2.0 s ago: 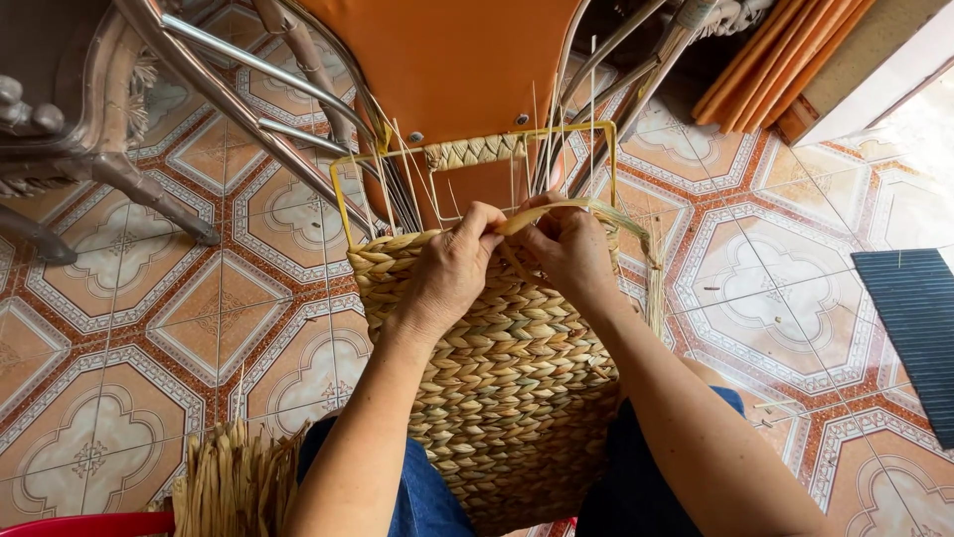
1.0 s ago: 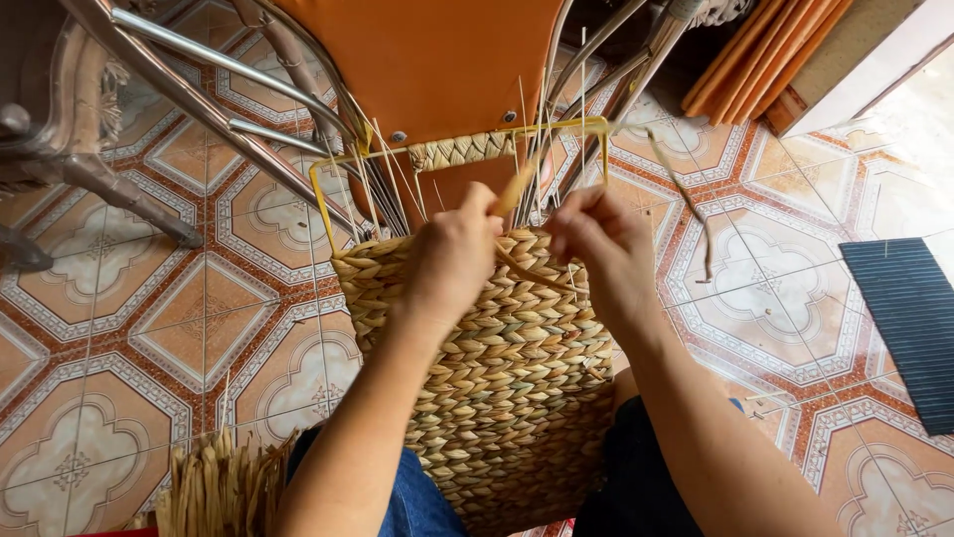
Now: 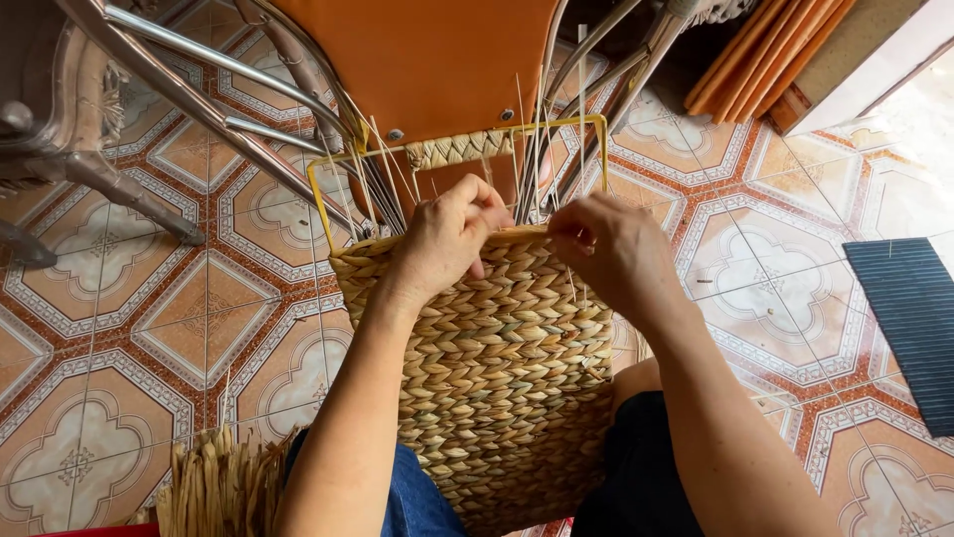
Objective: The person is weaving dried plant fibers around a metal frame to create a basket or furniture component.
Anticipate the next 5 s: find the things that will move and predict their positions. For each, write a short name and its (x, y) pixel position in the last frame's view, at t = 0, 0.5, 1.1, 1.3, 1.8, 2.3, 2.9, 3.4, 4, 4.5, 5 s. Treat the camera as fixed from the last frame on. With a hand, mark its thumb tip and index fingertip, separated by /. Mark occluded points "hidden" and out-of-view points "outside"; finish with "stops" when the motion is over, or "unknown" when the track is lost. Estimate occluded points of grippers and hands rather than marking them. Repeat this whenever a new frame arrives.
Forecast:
woven basket panel on yellow wire frame: (480, 337) (481, 337) (482, 333) (480, 329) (484, 333) (477, 327) (487, 324) (497, 321) (483, 318) stops
dried fiber strand with thin curled tip: (540, 233) (618, 125) (555, 216) (555, 216) (553, 215) (617, 209) (624, 209) (630, 208) (608, 207) (555, 213) (646, 196)
long flat dried fiber strand: hidden hidden hidden hidden hidden hidden hidden (275, 334) (695, 193) (632, 232) (669, 236)
left hand: (494, 193)/(495, 206) (504, 210)/(498, 207) (522, 216)/(526, 208) (518, 199)/(513, 202) (498, 265)/(501, 219) (180, 495)/(167, 500) (166, 511)/(159, 513) (266, 376)/(269, 360) (488, 210)/(484, 207) (522, 213)/(513, 209) (518, 239)/(511, 236)
right hand: (547, 239)/(548, 239) (522, 208)/(527, 182) (564, 225)/(573, 206) (570, 222)/(599, 222) (572, 211)/(577, 210) (522, 247)/(522, 239) (545, 239)/(541, 233) (530, 241)/(523, 233) (681, 151)/(661, 144) (571, 215)/(572, 208) (536, 223)/(532, 203)

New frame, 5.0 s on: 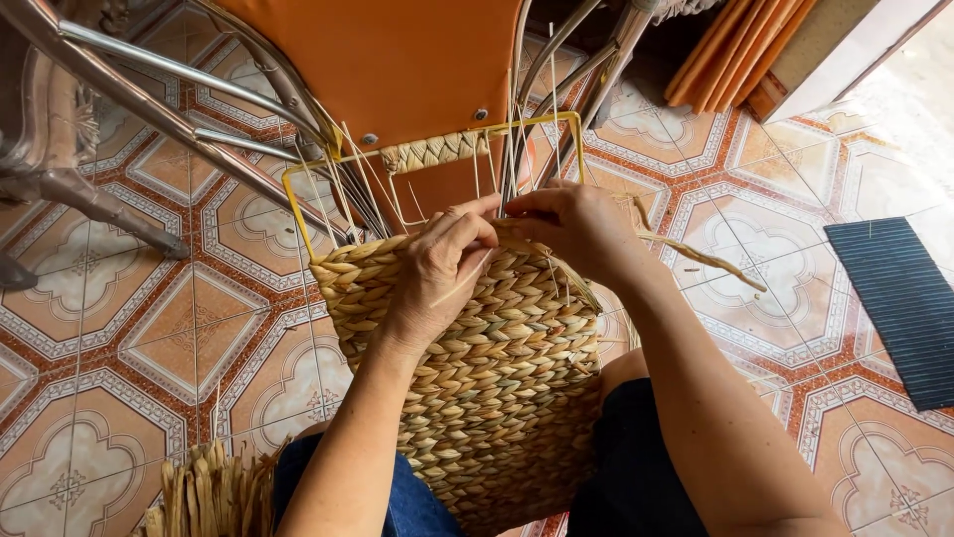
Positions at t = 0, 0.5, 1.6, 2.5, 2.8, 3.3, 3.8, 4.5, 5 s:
dried fiber strand with thin curled tip: (623, 197) (522, 246) (553, 254) (553, 217) (544, 215) (549, 218) (531, 230) (581, 258) (580, 252)
long flat dried fiber strand: (648, 236) (627, 216) (641, 146) (581, 264) (573, 260) (648, 144) (643, 149) (666, 127) (636, 235)
left hand: (498, 245)/(490, 243) (496, 206)/(484, 195) (510, 207)/(504, 213) (504, 212)/(487, 164) (511, 204)/(504, 196) (530, 209)/(515, 211) (518, 213)/(518, 210) (527, 213)/(527, 214) (531, 202)/(535, 199)
right hand: (516, 227)/(511, 207) (535, 263)/(556, 253) (585, 185)/(560, 191) (556, 262)/(571, 245) (555, 264)/(567, 246) (561, 201)/(563, 194) (537, 201)/(534, 200) (610, 178)/(623, 118) (594, 214)/(602, 216)

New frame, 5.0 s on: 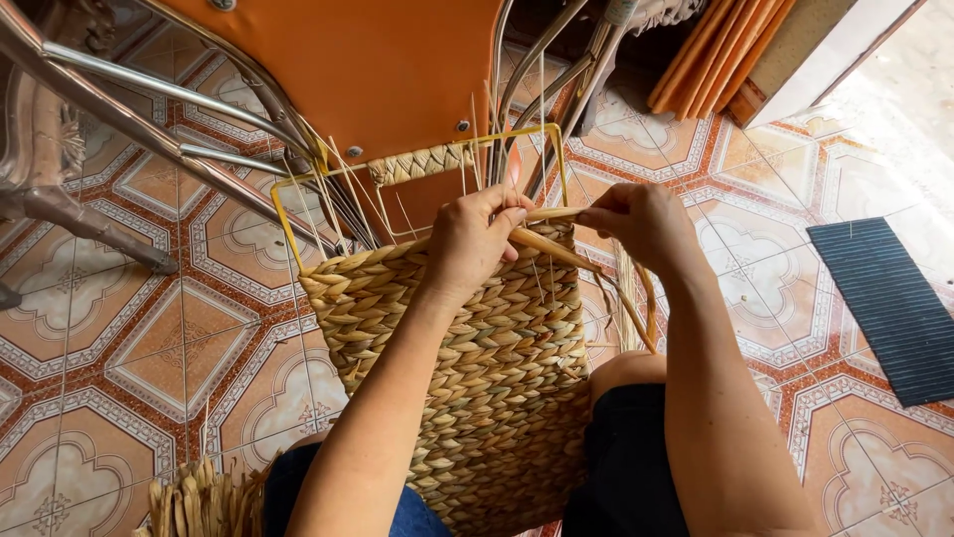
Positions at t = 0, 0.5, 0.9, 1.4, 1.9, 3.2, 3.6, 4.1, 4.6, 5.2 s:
dried fiber strand with thin curled tip: (571, 257) (575, 262) (572, 258) (553, 232) hidden (582, 270) (585, 263) (580, 265) (576, 267) (553, 256)
long flat dried fiber strand: (626, 239) (583, 208) (603, 228) (606, 234) (544, 191) (590, 230) (584, 211) (598, 190) (579, 226) (563, 233)
left hand: (520, 209)/(525, 206) (525, 210)/(525, 205) (519, 211)/(514, 208) (523, 213)/(532, 213) (526, 222)/(515, 218) (519, 222)/(527, 213) (530, 206)/(526, 170) (526, 211)/(528, 212) (536, 219)/(542, 214) (532, 211)/(526, 191)
right hand: (585, 218)/(593, 220) (574, 209)/(585, 204) (595, 215)/(602, 219) (578, 230)/(582, 229) (558, 217)/(548, 202) (570, 227)/(575, 226) (574, 209)/(584, 207) (539, 238)/(544, 227) (560, 230)/(576, 216) (570, 272)/(580, 241)

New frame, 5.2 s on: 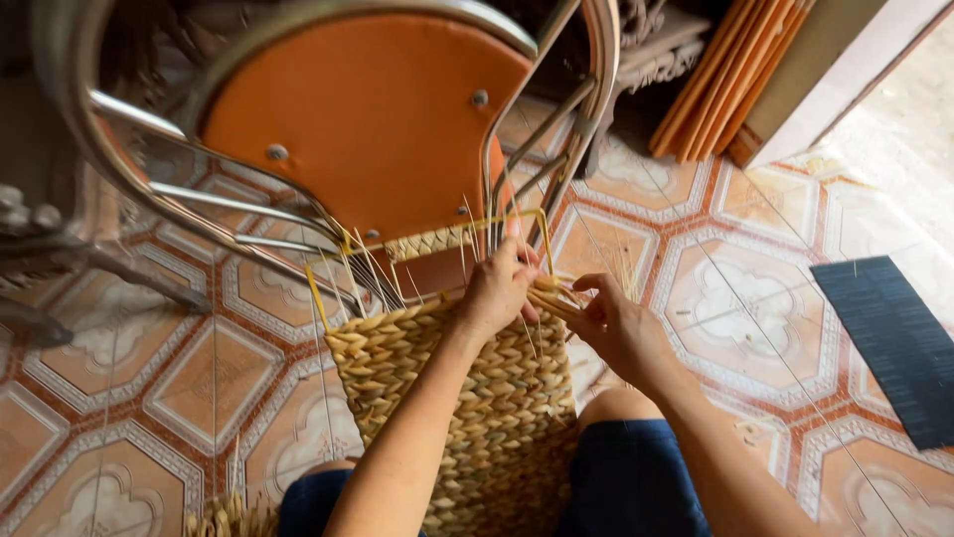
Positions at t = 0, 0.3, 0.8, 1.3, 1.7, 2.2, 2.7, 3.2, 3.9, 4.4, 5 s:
dried fiber strand with thin curled tip: (555, 306) (589, 312) (581, 355) (586, 329) (598, 315) (591, 295) (595, 299) (624, 341) hidden hidden (512, 320)
long flat dried fiber strand: (563, 285) (649, 252) (601, 139) (528, 164) (525, 231) (602, 215) (686, 225) (443, 263) (457, 355) (458, 324) (460, 324)
left hand: (534, 265)/(529, 246) (556, 299)/(555, 294) (555, 297)/(544, 291) (546, 272)/(543, 266) (541, 264)/(535, 260) (545, 300)/(556, 272) (554, 294)/(560, 266) (544, 256)/(545, 257) (545, 255)/(540, 257) (550, 248)/(539, 254) (528, 311)/(530, 311)
right hand: (570, 322)/(579, 293) (579, 278)/(584, 272) (548, 296)/(548, 271) (559, 254)/(547, 258) (593, 232)/(585, 235) (633, 214)/(624, 200) (749, 194)/(732, 208) (556, 287)/(560, 265) (557, 268)/(557, 262) (553, 274)/(550, 270) (564, 277)/(554, 246)

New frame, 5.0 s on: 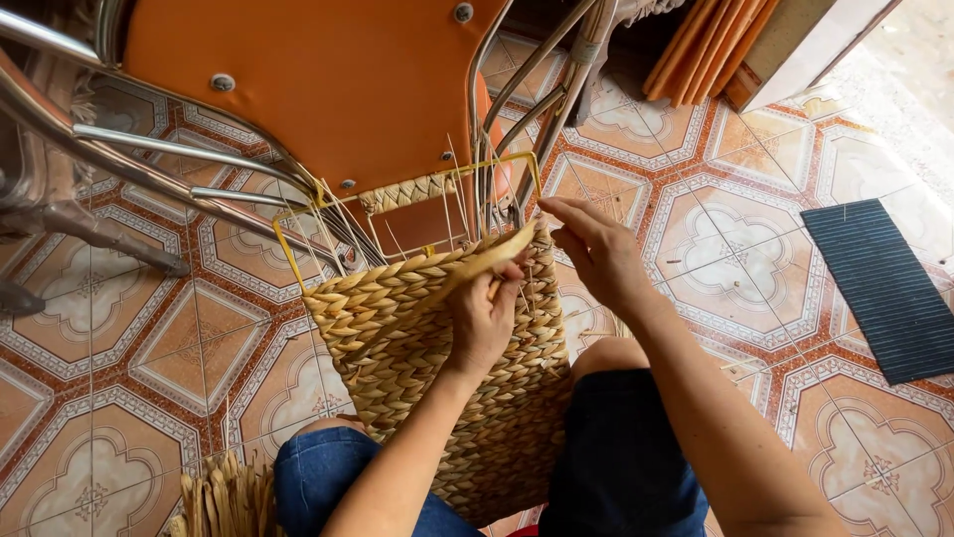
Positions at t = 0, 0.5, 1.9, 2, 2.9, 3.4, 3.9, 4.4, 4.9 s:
dried fiber strand with thin curled tip: (499, 280) (519, 279) (526, 295) (525, 296) (527, 184) (502, 235) (473, 253) hidden hidden
long flat dried fiber strand: (444, 286) (418, 230) (430, 283) (384, 308) (394, 315) (388, 335) (382, 340) (408, 327) (407, 324)
left hand: (515, 271)/(518, 270) (508, 330)/(523, 309) (466, 267)/(457, 268) (505, 276)/(502, 235) (506, 225)/(500, 225) (473, 248)/(461, 240) (453, 276)/(436, 268) (202, 521)/(175, 517) (240, 534)/outside
right hand: (554, 232)/(543, 199) (523, 218)/(521, 210) (521, 209)/(524, 208) (519, 210)/(522, 207) (519, 211)/(513, 209) (502, 229)/(500, 212) (509, 221)/(516, 214) (517, 217)/(510, 201) (520, 219)/(509, 216)

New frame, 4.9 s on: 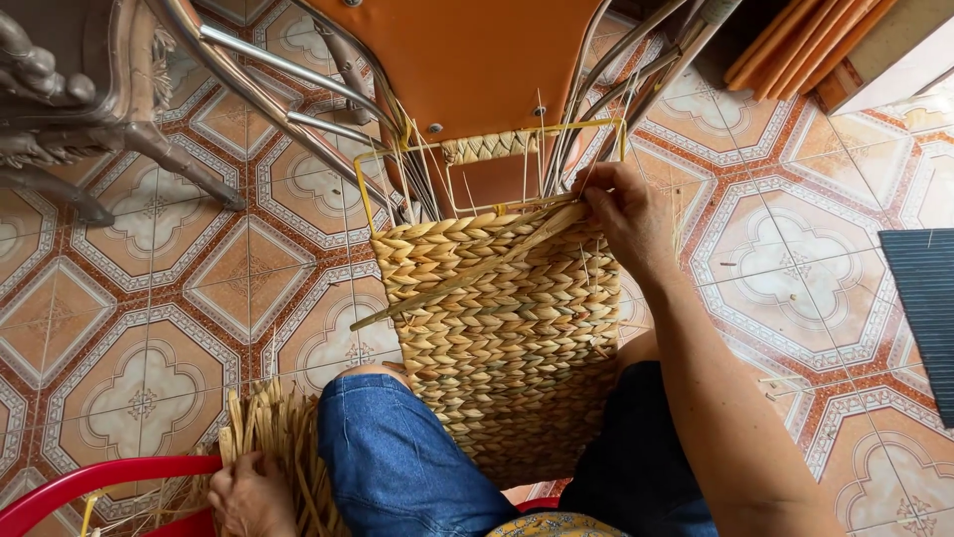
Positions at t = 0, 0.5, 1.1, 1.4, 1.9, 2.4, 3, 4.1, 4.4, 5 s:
long flat dried fiber strand: (465, 277) (467, 279) (497, 265) (443, 279) (438, 282) (446, 276) (420, 174) (418, 235) (414, 238) (411, 249)
long narrow dried fiber strand: (241, 447) (222, 404) (390, 262) (389, 250) (373, 236) (402, 268) (394, 308) (431, 330) (396, 277) (337, 147)
left hand: (271, 457)/(256, 458) (226, 413)/(218, 398) (527, 219)/(531, 205) (569, 188)/(565, 179) (565, 203)/(557, 195) (540, 220)/(541, 202) (557, 202)/(541, 196) (515, 199)/(500, 183) (520, 202)/(522, 194) (547, 221)/(533, 210)
right hand: (592, 189)/(582, 184) (594, 191)/(583, 183) (588, 187)/(590, 186) (592, 201)/(599, 196) (587, 213)/(591, 205) (576, 166)/(580, 159) (555, 191)/(558, 190) (555, 180)/(565, 182) (590, 165)/(583, 167) (544, 187)/(551, 184)

